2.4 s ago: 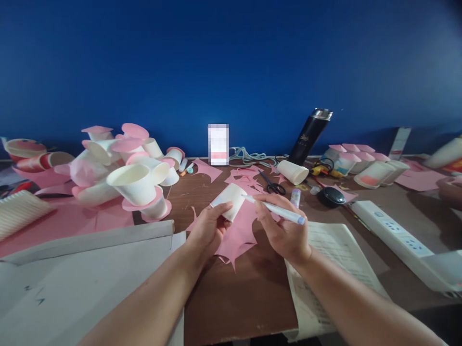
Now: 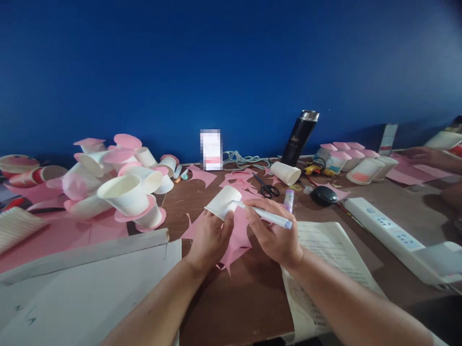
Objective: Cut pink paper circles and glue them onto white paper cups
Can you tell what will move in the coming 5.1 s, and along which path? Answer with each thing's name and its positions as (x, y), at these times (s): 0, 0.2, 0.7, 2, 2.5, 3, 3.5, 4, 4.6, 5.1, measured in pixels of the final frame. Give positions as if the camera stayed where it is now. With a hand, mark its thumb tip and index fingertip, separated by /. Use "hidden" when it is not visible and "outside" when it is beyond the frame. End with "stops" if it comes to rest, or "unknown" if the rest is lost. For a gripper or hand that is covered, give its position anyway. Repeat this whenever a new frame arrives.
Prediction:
white paper cup: (224, 203) (224, 203) (228, 204) (224, 202) (226, 200) (235, 203) (226, 192) stops
white and blue glue pen: (266, 214) (265, 215) (269, 211) (273, 209) (261, 204) (261, 204) (273, 197) (256, 218) (255, 218) (261, 217)
left hand: (232, 214)/(236, 216) (232, 214)/(236, 215) (235, 216)/(237, 226) (226, 205)/(224, 225) (212, 194)/(227, 193) (219, 198)/(232, 198) (223, 205)/(226, 206) (226, 205)/(228, 208) (226, 205)/(228, 209) (221, 205)/(223, 207)
right hand: (250, 210)/(245, 204) (249, 211)/(244, 205) (252, 207)/(248, 201) (255, 205)/(251, 196) (248, 198)/(246, 190) (246, 200)/(243, 193) (260, 194)/(256, 187) (243, 215)/(232, 207) (243, 216)/(231, 207) (247, 214)/(238, 207)

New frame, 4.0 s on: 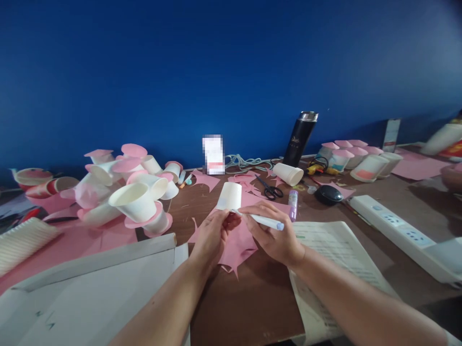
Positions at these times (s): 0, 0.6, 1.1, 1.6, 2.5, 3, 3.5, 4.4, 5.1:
white and blue glue pen: (261, 220) (259, 221) (265, 219) (265, 217) (269, 218) (266, 219) (272, 209) (274, 204) (260, 217)
left hand: (230, 208)/(232, 211) (230, 208)/(233, 212) (226, 208)/(228, 210) (225, 208)/(226, 209) (222, 207)/(224, 208) (221, 208)/(221, 208) (219, 207)/(219, 208) (225, 210)/(226, 210) (226, 209)/(228, 211)
right hand: (247, 218)/(236, 210) (247, 219)/(236, 210) (251, 216)/(242, 210) (250, 214)/(242, 210) (252, 215)/(245, 208) (250, 215)/(242, 211) (257, 205)/(251, 198) (262, 201)/(256, 190) (248, 217)/(239, 212)

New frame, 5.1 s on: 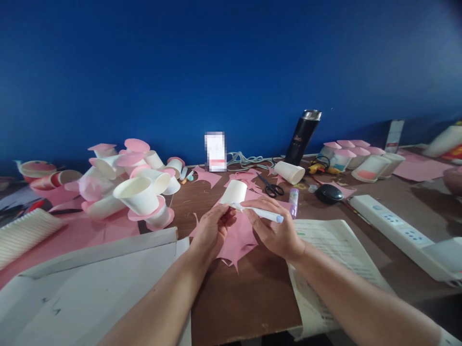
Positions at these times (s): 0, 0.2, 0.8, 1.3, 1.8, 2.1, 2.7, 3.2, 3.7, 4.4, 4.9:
white paper cup: (234, 194) (234, 196) (234, 195) (234, 196) (245, 196) (239, 196) (233, 196) stops
white and blue glue pen: (261, 212) (263, 209) (264, 212) (271, 203) (265, 200) (266, 199) (261, 215) stops
right hand: (249, 212)/(241, 207) (251, 208)/(245, 204) (251, 210)/(243, 207) (258, 199)/(253, 195) (251, 196)/(246, 195) (255, 193)/(253, 188) (250, 211)/(239, 207) (251, 211)/(240, 206) (251, 210)/(241, 205) (249, 210)/(242, 208) (251, 209)/(244, 210)

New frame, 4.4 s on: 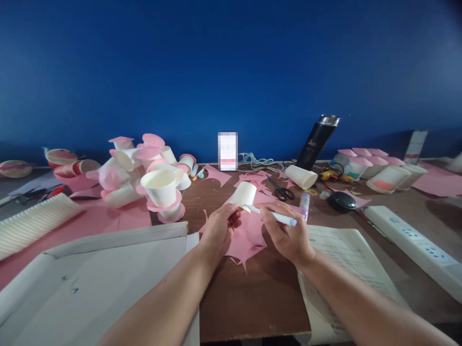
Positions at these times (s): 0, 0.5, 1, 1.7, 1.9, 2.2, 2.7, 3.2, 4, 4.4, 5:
white paper cup: (243, 196) (244, 196) (244, 195) (243, 194) (244, 193) (245, 193) (256, 198) (243, 194) stops
white and blue glue pen: (275, 216) (276, 215) (277, 214) (278, 214) (279, 216) (281, 201) (273, 205) (275, 215) (270, 211) (271, 210) (275, 212)
right hand: (263, 211)/(255, 207) (264, 210)/(258, 210) (265, 209)/(258, 207) (266, 209)/(258, 208) (266, 210)/(259, 206) (271, 194)/(269, 190) (261, 199)/(260, 193) (263, 215)/(257, 205) (261, 212)/(255, 206) (262, 211)/(257, 205) (264, 212)/(259, 205)

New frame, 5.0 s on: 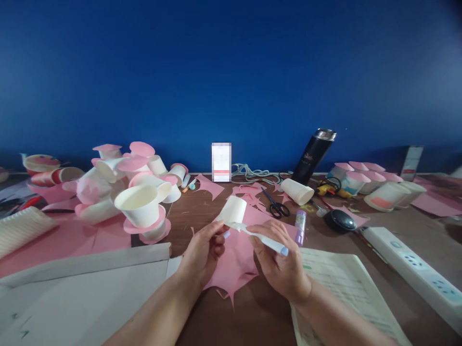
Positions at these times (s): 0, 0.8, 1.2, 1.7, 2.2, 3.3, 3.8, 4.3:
white and blue glue pen: (266, 240) (274, 233) (260, 241) (259, 241) (258, 246) (271, 223) (259, 237) (256, 242)
right hand: (254, 238)/(248, 231) (263, 234)/(259, 221) (251, 241)/(245, 231) (250, 241)/(243, 235) (247, 244)/(240, 237) (261, 225)/(257, 211) (249, 237)/(240, 225) (247, 241)/(237, 230)

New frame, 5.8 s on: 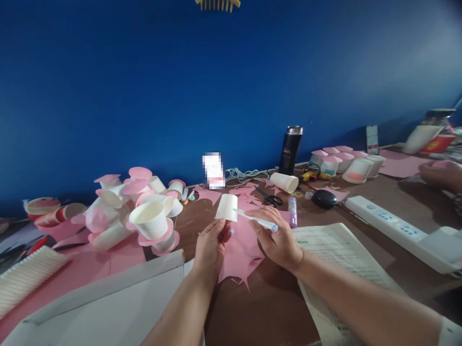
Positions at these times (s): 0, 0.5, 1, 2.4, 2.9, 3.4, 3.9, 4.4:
white paper cup: (227, 208) (227, 207) (227, 206) hidden (206, 216) stops
white and blue glue pen: (260, 221) (254, 224) (261, 221) (259, 222) (259, 218) (259, 212) (259, 212) (255, 215)
right hand: (252, 223)/(243, 215) (247, 226)/(239, 221) (254, 223)/(247, 214) (253, 224)/(245, 218) (253, 218)/(246, 215) (254, 209)/(260, 224) (256, 207)/(259, 224) (252, 211)/(248, 219)

